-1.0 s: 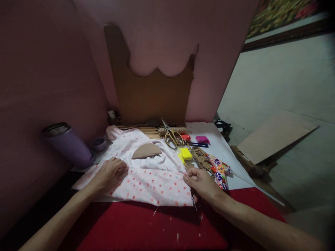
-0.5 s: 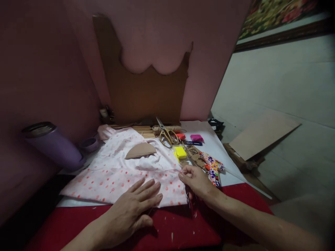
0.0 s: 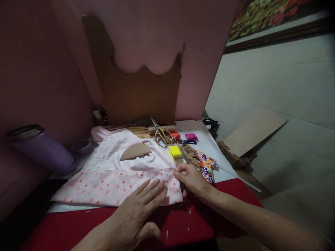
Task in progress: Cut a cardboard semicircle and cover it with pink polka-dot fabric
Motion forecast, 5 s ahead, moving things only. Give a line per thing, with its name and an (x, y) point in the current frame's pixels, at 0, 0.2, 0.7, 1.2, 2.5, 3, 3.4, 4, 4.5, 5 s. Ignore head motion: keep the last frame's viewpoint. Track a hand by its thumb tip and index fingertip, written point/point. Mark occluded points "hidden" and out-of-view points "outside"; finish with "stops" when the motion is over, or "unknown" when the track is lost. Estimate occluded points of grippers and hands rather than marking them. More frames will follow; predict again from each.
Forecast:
cardboard semicircle: (136, 151) (136, 151) (136, 151) (136, 151) (162, 186) (162, 186) (160, 185) (161, 185) (161, 185) (151, 173)
left hand: (159, 238)/(169, 194) (160, 242)/(168, 194) (157, 200)/(163, 177) (143, 177)/(151, 166) (150, 197)/(160, 173) (153, 197)/(159, 176) (151, 193)/(157, 175) (151, 192)/(158, 175) (152, 194)/(157, 176) (143, 182)/(150, 177)

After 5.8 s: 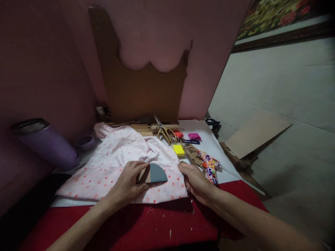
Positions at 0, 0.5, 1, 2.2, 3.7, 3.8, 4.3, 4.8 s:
cardboard semicircle: (151, 174) (147, 170) (161, 183) stops
left hand: (145, 182)/(151, 165) (146, 181)/(145, 164) (157, 196)/(159, 173) (145, 174)/(150, 171) (158, 170)/(158, 174) (157, 170)/(157, 174) (154, 176)/(154, 175) (156, 192)/(159, 176)
right hand: (174, 165)/(177, 169) (165, 178)/(162, 171) (174, 170)/(164, 171) (167, 184)/(164, 177) (166, 183)/(164, 175) stops

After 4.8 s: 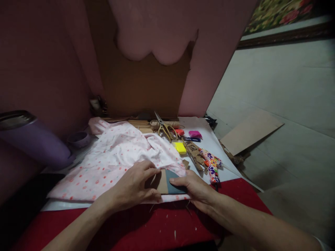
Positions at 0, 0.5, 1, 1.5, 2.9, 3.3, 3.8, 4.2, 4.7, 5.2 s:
cardboard semicircle: (164, 183) (162, 184) (178, 130) stops
pink polka-dot fabric: (126, 161) (124, 162) (125, 161) (125, 161) (125, 161) (125, 158) (126, 153) (126, 152) (128, 153) (128, 155)
left hand: (160, 193)/(162, 176) (151, 168)/(153, 171) (148, 169)/(149, 172) (148, 170)/(149, 174) (148, 172)/(150, 176) (145, 174)/(143, 178) (140, 163)/(141, 167) stops
right hand: (169, 181)/(165, 173) (172, 178)/(170, 179) (188, 169)/(183, 167) (181, 167)/(180, 169) (171, 175)/(172, 170) (177, 170)/(178, 172) (174, 160)/(176, 162) (173, 161)/(176, 162) (175, 161)/(177, 163) (166, 222)/(160, 194)

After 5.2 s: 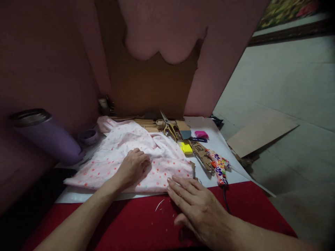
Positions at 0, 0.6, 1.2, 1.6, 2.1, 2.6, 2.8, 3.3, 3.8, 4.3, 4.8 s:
pink polka-dot fabric: (135, 153) (136, 152) (143, 163) (136, 168) (141, 167) (142, 166) stops
left hand: (147, 161)/(148, 166) (148, 162)/(149, 166) (165, 219)/(179, 202) (157, 220)/(167, 205) (98, 163)/(97, 161) (96, 157)/(95, 153) (101, 161)/(100, 157) (127, 160)/(127, 157) (135, 174)/(141, 167) (132, 231)/(136, 190) (105, 217)/(103, 185)
right hand: (173, 220)/(167, 193) outside/(167, 203) (181, 228)/(177, 195) (163, 247)/(161, 195) (162, 234)/(158, 199) (163, 233)/(158, 199) (163, 234)/(158, 199) (160, 234)/(159, 199) (160, 237)/(159, 197) (161, 233)/(160, 199) (163, 229)/(159, 200)

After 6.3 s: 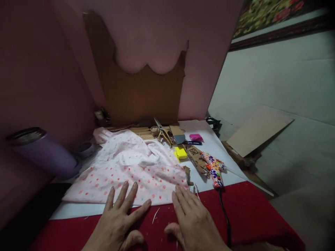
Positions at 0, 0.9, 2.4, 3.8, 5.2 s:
cardboard semicircle: (177, 134) (177, 134) (177, 134) (178, 121) (162, 187)
left hand: (141, 239)/(150, 202) (112, 200)/(111, 179) (142, 199)/(152, 180) (141, 199)/(152, 188) (152, 182)/(151, 179)
right hand: (165, 228)/(172, 195) (167, 226)/(174, 196) (148, 207)/(155, 179) (180, 116)/(178, 117) (188, 182)/(189, 190)

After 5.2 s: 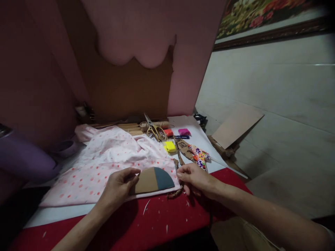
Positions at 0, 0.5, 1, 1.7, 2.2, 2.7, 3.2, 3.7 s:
right hand: (177, 174)/(178, 180) (176, 184)/(174, 185) (183, 176)/(180, 179) (210, 149)/(208, 149) (178, 180)/(177, 177) (175, 179)/(177, 181) (173, 179)/(170, 181) (175, 156)/(175, 159)

